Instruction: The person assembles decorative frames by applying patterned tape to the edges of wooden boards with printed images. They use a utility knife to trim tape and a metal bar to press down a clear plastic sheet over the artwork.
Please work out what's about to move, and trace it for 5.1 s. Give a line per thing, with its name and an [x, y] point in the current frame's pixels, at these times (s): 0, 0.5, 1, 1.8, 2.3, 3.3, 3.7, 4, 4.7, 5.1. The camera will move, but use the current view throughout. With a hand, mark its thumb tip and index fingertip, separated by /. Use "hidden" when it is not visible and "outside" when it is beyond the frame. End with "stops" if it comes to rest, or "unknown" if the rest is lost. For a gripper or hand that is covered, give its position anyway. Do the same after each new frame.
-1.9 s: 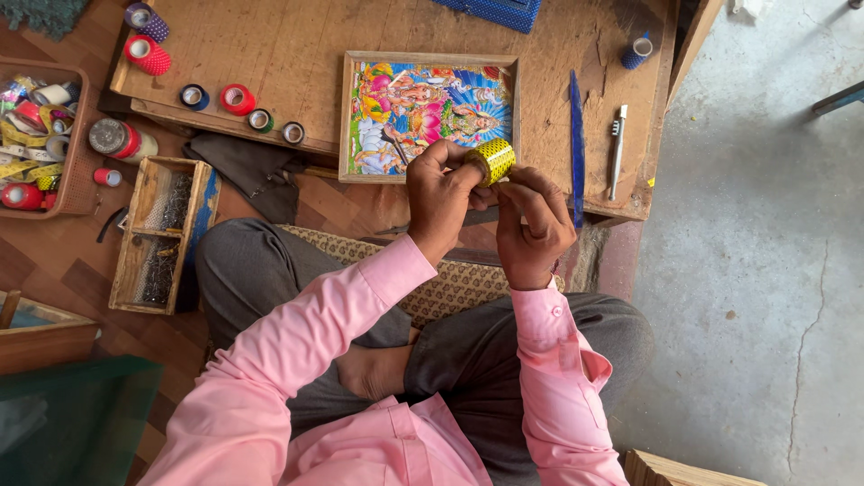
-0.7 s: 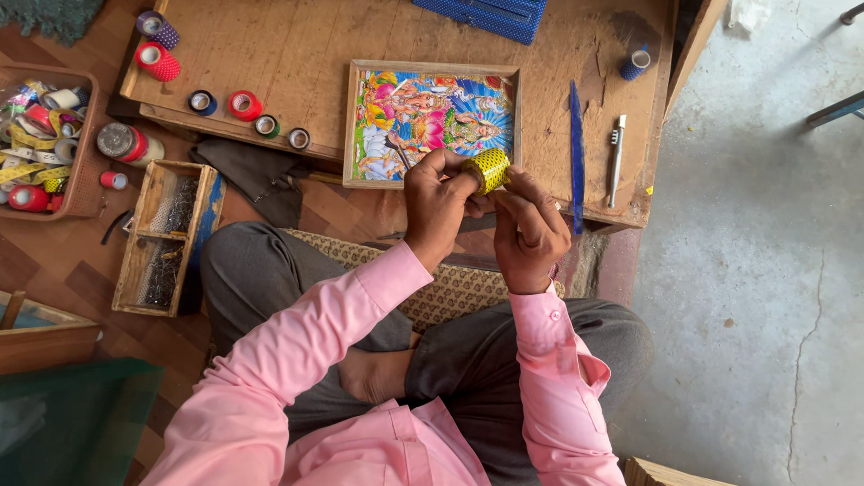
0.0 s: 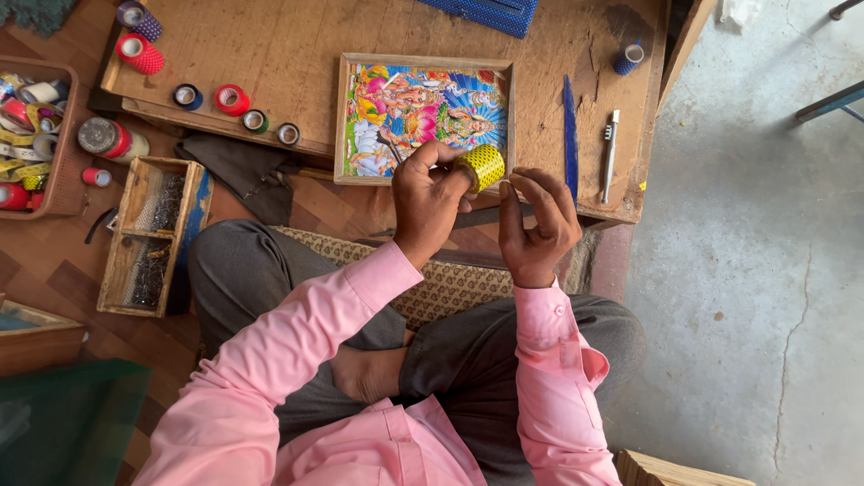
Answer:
right hand: [507, 183]/[514, 178] [509, 186]/[515, 181] [519, 186]/[499, 174] [519, 185]/[504, 166] [519, 190]/[504, 167] [516, 187]/[514, 165] [498, 189]/[502, 188] [503, 192]/[506, 189] [497, 192]/[501, 191] [496, 193]/[498, 191]

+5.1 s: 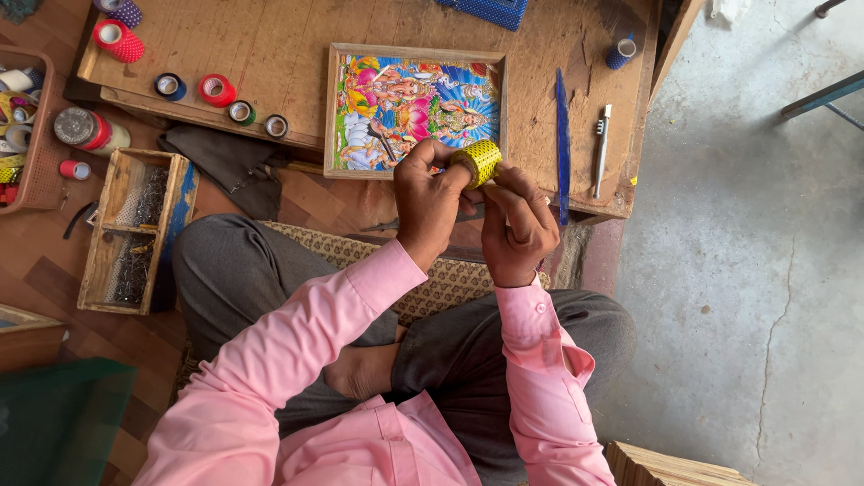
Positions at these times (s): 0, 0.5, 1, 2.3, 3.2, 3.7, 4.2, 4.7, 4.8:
left hand: [467, 163]/[464, 164] [462, 164]/[459, 165] [462, 164]/[459, 166] [470, 164]/[458, 169] [472, 174]/[457, 151] [456, 191]/[457, 185] stops
right hand: [489, 188]/[491, 185] [487, 187]/[489, 185] [489, 189]/[489, 186] [497, 180]/[500, 174] [499, 180]/[498, 168] [473, 196]/[488, 190] stops

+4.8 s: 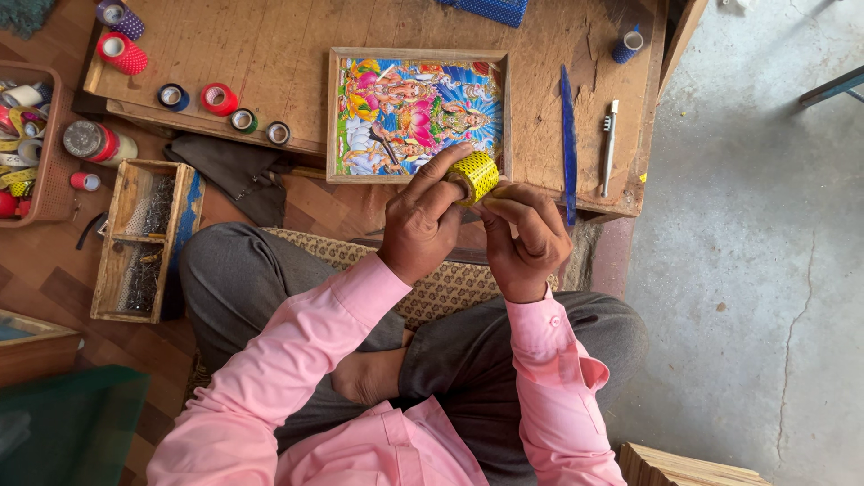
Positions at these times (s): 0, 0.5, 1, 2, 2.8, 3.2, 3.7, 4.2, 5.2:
yellow dotted tape roll: [473, 177] [469, 175] [473, 182] [469, 179] [457, 178] [460, 188] [451, 189] [398, 224] [312, 193]
left hand: [456, 194]/[462, 190] [455, 191]/[457, 188] [456, 191]/[459, 193] [476, 202]/[456, 194] [467, 204]/[454, 183] [466, 215]/[457, 194] [468, 214]/[450, 194] [418, 237]/[399, 229] [333, 190]/[325, 183]
right hand: [477, 204]/[490, 200] [494, 194]/[504, 184] [499, 189]/[501, 181] [492, 192]/[502, 167] [495, 188]/[503, 177] [483, 192]/[486, 185] [487, 188]/[485, 189] [468, 196]/[475, 203] [521, 186]/[523, 198]

